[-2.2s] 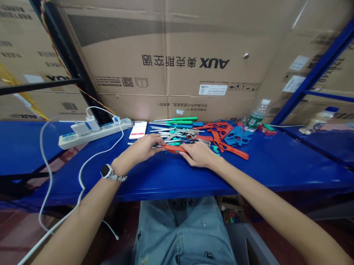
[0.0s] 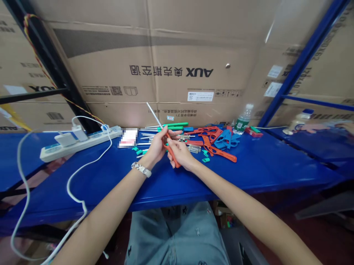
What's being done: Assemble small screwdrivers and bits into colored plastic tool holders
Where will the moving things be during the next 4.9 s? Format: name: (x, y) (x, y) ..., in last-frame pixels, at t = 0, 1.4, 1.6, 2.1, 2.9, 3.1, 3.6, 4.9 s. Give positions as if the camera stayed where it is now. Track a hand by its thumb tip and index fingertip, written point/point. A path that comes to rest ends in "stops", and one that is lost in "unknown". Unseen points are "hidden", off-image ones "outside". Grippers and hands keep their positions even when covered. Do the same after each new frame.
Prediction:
red utility lighter with metal tube: (168, 146) (162, 135) (173, 140) (169, 144) (169, 145) (168, 146) (161, 139) (136, 143)
left hand: (170, 122)/(173, 134) (176, 128)/(168, 136) (175, 143)/(172, 147) (167, 148)/(171, 140) (167, 150)/(172, 141) (168, 150)/(173, 140) (169, 137)/(168, 142) (149, 128)/(140, 142)
right hand: (166, 136)/(167, 149) (173, 142)/(176, 146) (176, 137)/(179, 140) (170, 140)/(174, 142) (169, 142)/(172, 145) (168, 144)/(170, 147) (167, 145)/(172, 141) (160, 153)/(164, 164)

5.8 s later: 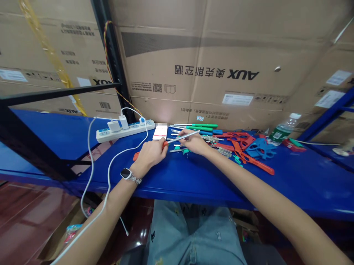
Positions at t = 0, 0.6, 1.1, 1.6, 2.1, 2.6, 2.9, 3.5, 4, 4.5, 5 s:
red utility lighter with metal tube: (164, 144) (190, 143) (188, 143) (187, 144) (189, 144) (198, 146) (199, 147) (200, 144) (201, 145) (206, 142) (207, 142)
small green plastic collar: hidden (233, 136) (226, 138) (223, 139) (223, 139) (204, 146) hidden hidden hidden hidden hidden
left hand: (166, 145)/(164, 146) (192, 142)/(186, 144) (189, 144)/(184, 145) (189, 144)/(184, 145) (190, 144)/(186, 145) (197, 147)/(192, 147) (197, 149)/(197, 140) (192, 147)/(190, 144) (192, 149)/(191, 149) (207, 148)/(205, 151) (204, 150)/(197, 153)
right hand: (177, 140)/(179, 139) (233, 126)/(226, 135) (229, 130)/(222, 135) (224, 133)/(222, 141) (222, 134)/(223, 143) (204, 144)/(206, 147) (200, 147)/(203, 147) (218, 137)/(215, 138) (215, 134)/(214, 141) (216, 127)/(209, 139) (225, 116)/(217, 129)

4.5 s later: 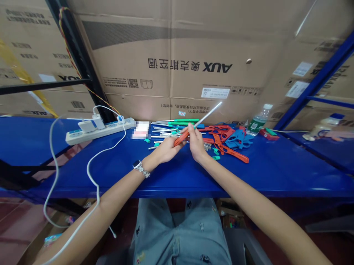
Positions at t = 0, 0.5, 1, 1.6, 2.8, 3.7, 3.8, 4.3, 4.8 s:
red utility lighter with metal tube: (183, 137) (184, 137) (182, 137) (186, 130) (171, 138) stops
small green plastic collar: hidden hidden (197, 119) (192, 117) (156, 132) (155, 130) (155, 129) (155, 130) (157, 132)
left hand: (185, 143)/(183, 146) (182, 145)/(176, 149) (181, 147)/(177, 149) (182, 149)/(171, 157) (165, 133)/(164, 134) (168, 135)/(167, 134) (168, 135)/(166, 134) (168, 134)/(167, 134) (170, 136)/(170, 135)
right hand: (188, 121)/(185, 134) (198, 110)/(192, 124) (189, 114)/(191, 128) (178, 114)/(180, 134) (181, 146)/(180, 149) (176, 149)/(180, 153) (171, 151)/(175, 153) (171, 147)/(177, 152) (172, 146)/(178, 152)

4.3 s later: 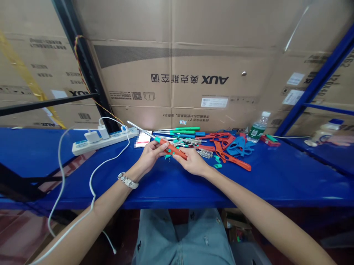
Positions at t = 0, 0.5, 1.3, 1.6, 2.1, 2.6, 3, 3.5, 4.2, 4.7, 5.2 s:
red utility lighter with metal tube: (171, 148) (174, 149) (172, 163) (174, 162) (177, 163) (169, 163) (171, 165) (171, 165) (166, 167) stops
black and yellow screwdriver: hidden hidden hidden hidden hidden (199, 157) (197, 154) (187, 134) (187, 141) (191, 138) (193, 155)
left hand: (170, 144)/(169, 143) (172, 145)/(172, 144) (171, 164)/(175, 162) (170, 165)/(175, 162) (179, 166)/(175, 163) (173, 167)/(172, 163) (174, 168)/(177, 159) (176, 171)/(179, 157) (163, 153)/(164, 157) (160, 150)/(161, 154) (162, 174)/(162, 161)
right hand: (173, 156)/(179, 161) (174, 155)/(180, 160) (176, 168)/(177, 166) (181, 167)/(178, 165) (181, 167)/(177, 161) (198, 153)/(198, 153) (196, 156)/(199, 155) (183, 126)/(189, 127) (178, 140)/(187, 139) (182, 137)/(190, 137) (190, 158)/(194, 156)

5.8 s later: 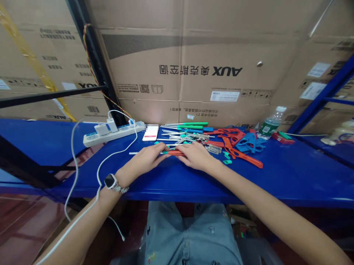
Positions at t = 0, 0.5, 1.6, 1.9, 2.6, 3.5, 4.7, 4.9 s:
red utility lighter with metal tube: (171, 152) (186, 147) (210, 161) (210, 163) (211, 164) (203, 153) (189, 147) (189, 148)
left hand: (170, 155)/(169, 154) (181, 148)/(180, 147) (170, 134)/(170, 134) (171, 133)/(173, 133) (176, 137)/(174, 138) (178, 136)/(176, 138) (187, 148)/(187, 145) (186, 148)/(186, 146)
right hand: (176, 157)/(177, 154) (190, 154)/(193, 158) (187, 147)/(195, 152) (187, 146)/(193, 152) (189, 146)/(195, 152) (189, 133)/(187, 140) (186, 154)/(183, 137) (188, 153)/(182, 143)

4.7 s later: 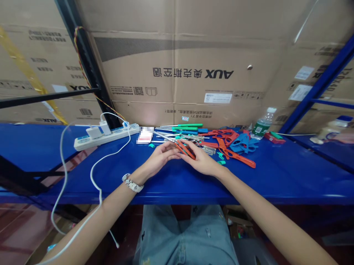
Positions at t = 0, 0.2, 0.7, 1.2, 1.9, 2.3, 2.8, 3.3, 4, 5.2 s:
red utility lighter with metal tube: (183, 149) (183, 150) (182, 153) (183, 153) (181, 158) (187, 159) (189, 156) (188, 156) stops
red plastic casing half: hidden hidden (182, 162) (190, 168) (187, 172) stops
left hand: (180, 151)/(181, 147) (180, 151)/(180, 149) (176, 153)/(174, 153) (175, 160)/(171, 167) (178, 161)/(179, 158) (186, 161)/(187, 157) (188, 158)/(188, 153) (188, 158)/(187, 155) (186, 161)/(186, 158) (187, 162)/(190, 159)
right hand: (180, 156)/(177, 140) (181, 155)/(176, 145) (184, 155)/(177, 146) (183, 148)/(178, 152) (185, 161)/(189, 157) (192, 159)/(189, 158) (195, 152)/(188, 151) (193, 157)/(189, 153) (193, 159)/(190, 156) (196, 163)/(190, 157)

